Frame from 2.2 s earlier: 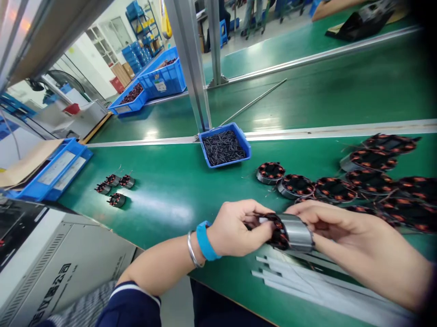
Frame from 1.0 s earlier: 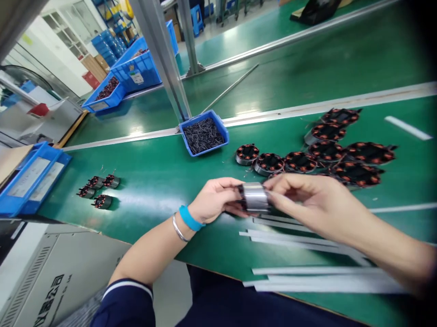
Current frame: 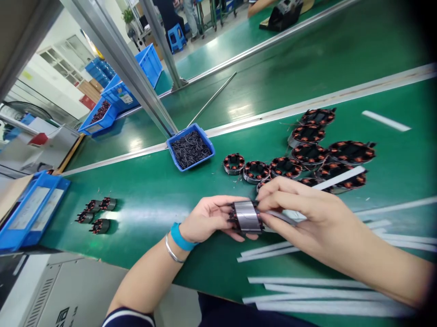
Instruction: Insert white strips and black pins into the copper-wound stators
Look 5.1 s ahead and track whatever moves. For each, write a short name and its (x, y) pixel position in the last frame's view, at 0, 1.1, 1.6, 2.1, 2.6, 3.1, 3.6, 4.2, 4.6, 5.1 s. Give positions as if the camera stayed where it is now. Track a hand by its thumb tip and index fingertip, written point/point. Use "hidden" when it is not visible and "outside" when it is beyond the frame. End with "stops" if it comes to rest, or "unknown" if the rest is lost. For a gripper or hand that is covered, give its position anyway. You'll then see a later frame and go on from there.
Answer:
copper-wound stator: (246, 216) (249, 229) (224, 203) (226, 210) (246, 217) (244, 219) (260, 219) (257, 220) (257, 221) (257, 228)
long white strip: (335, 181) (323, 197) (288, 195) (256, 211) hidden hidden hidden hidden hidden hidden
long white strip: (294, 215) (340, 281) (265, 204) (256, 224) hidden hidden hidden hidden hidden hidden
long white strip: hidden hidden hidden (288, 245) (274, 211) (262, 209) (265, 206) (263, 209) (263, 209) (267, 210)
left hand: (242, 224)/(250, 201) (238, 226)/(245, 217) (222, 203)/(228, 193) (236, 217)/(235, 198) (245, 224)/(248, 205) (240, 223)/(250, 204) (250, 224)/(254, 204) (249, 225)/(256, 207) (250, 232)/(254, 207) (248, 229)/(252, 220)
right hand: (260, 210)/(263, 219) (246, 225)/(267, 235) unknown

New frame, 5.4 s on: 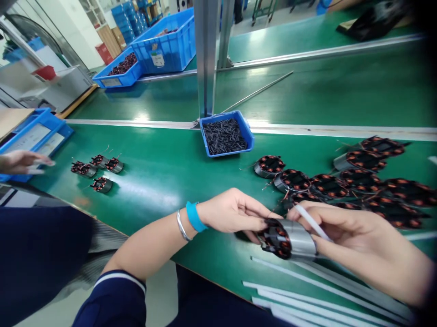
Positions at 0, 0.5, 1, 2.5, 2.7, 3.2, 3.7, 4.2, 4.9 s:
copper-wound stator: (288, 239) (281, 242) (268, 209) (298, 228) (298, 230) (293, 232) (269, 213) (265, 208) (292, 217)
long white strip: (313, 223) (330, 229) (315, 221) hidden hidden hidden hidden hidden hidden
long white strip: hidden outside outside outside outside outside outside outside (349, 239)
left hand: (279, 235)/(288, 224) (281, 229)/(280, 229) (283, 216)/(280, 201) (278, 222)/(282, 214) (279, 232)/(279, 216) (288, 225)/(271, 216) (276, 212)/(277, 194) (274, 202)/(277, 201) (281, 218)/(288, 203)
right hand: (292, 235)/(300, 242) (297, 242)/(308, 249) (331, 225)/(297, 215) unknown

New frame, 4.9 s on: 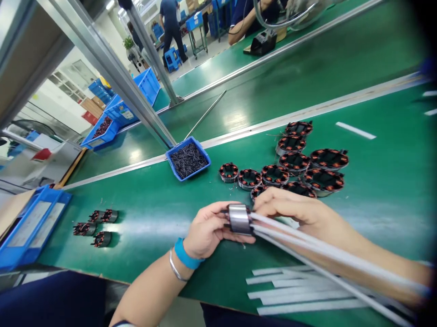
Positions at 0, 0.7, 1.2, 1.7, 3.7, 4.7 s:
copper-wound stator: (240, 219) (256, 234) (257, 237) (261, 229) (219, 218) (248, 235)
left hand: (234, 222)/(240, 205) (244, 235)/(241, 226) (248, 239)/(252, 226) (251, 245)/(257, 218) (227, 216)/(228, 205) (239, 236)/(240, 222)
right hand: (255, 223)/(260, 231) (257, 232)/(268, 236) (249, 230)/(274, 245) (251, 224)/(279, 235) unknown

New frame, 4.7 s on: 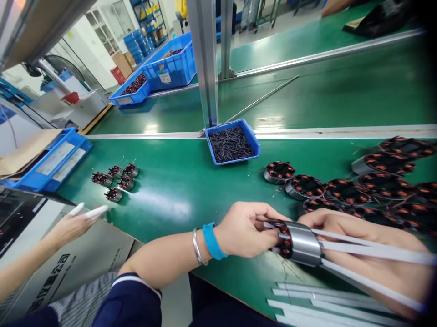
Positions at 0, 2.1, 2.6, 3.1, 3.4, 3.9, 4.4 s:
copper-wound stator: hidden (336, 210) (336, 210) (336, 210) (320, 201) (236, 170) (267, 194)

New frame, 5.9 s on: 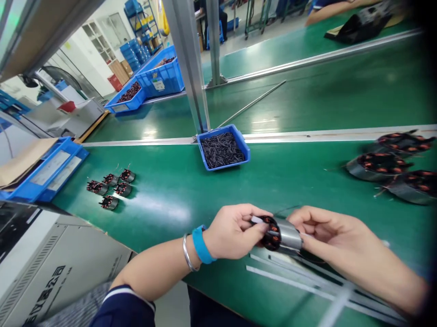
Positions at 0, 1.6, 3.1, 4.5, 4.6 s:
copper-wound stator: (280, 234) (244, 197) (278, 238) (250, 213) (253, 213)
long white strip: (321, 270) (276, 221) (350, 255) (390, 246) (418, 221)
long white strip: hidden (251, 237) (349, 263) (306, 236) (289, 224)
long white strip: (341, 290) (341, 290) (341, 290) (316, 275) (313, 256)
left hand: (276, 234)/(276, 221) (247, 197)/(249, 193) (267, 238)/(278, 224) (262, 217)/(255, 195) (265, 221)/(259, 195)
right hand: (277, 229)/(291, 236) (269, 244)/(273, 242) unknown

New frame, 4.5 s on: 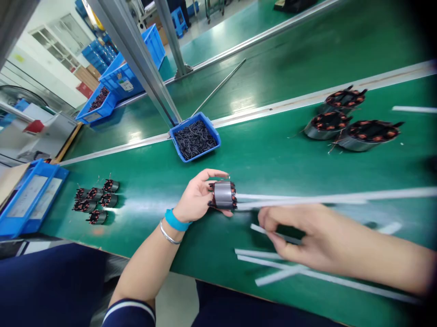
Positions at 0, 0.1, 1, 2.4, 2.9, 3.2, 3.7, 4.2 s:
copper-wound stator: (223, 195) (226, 194) (248, 201) (235, 194) (226, 185) (233, 194) (249, 202) (249, 207)
long white strip: (321, 197) (337, 171) hidden (289, 209) (300, 192) (284, 208) hidden hidden
long white strip: (266, 205) (253, 198) hidden (281, 197) (274, 196) (274, 199) hidden hidden
long white strip: (283, 237) (275, 222) (294, 204) hidden hidden hidden hidden hidden
long white strip: hidden hidden (366, 285) (366, 285) (291, 230) (287, 219) (283, 204) hidden
left hand: (233, 197)/(227, 177) (236, 200)/(230, 176) (240, 203)/(251, 186) (231, 189)/(236, 181) (227, 186)/(229, 174) (235, 197)/(240, 182) (243, 207)/(252, 188) (241, 210)/(252, 194)
right hand: (268, 231)/(275, 244) (277, 227)/(289, 240) (264, 198)/(265, 206) (270, 217)/(272, 205) (265, 229)/(261, 236) unknown

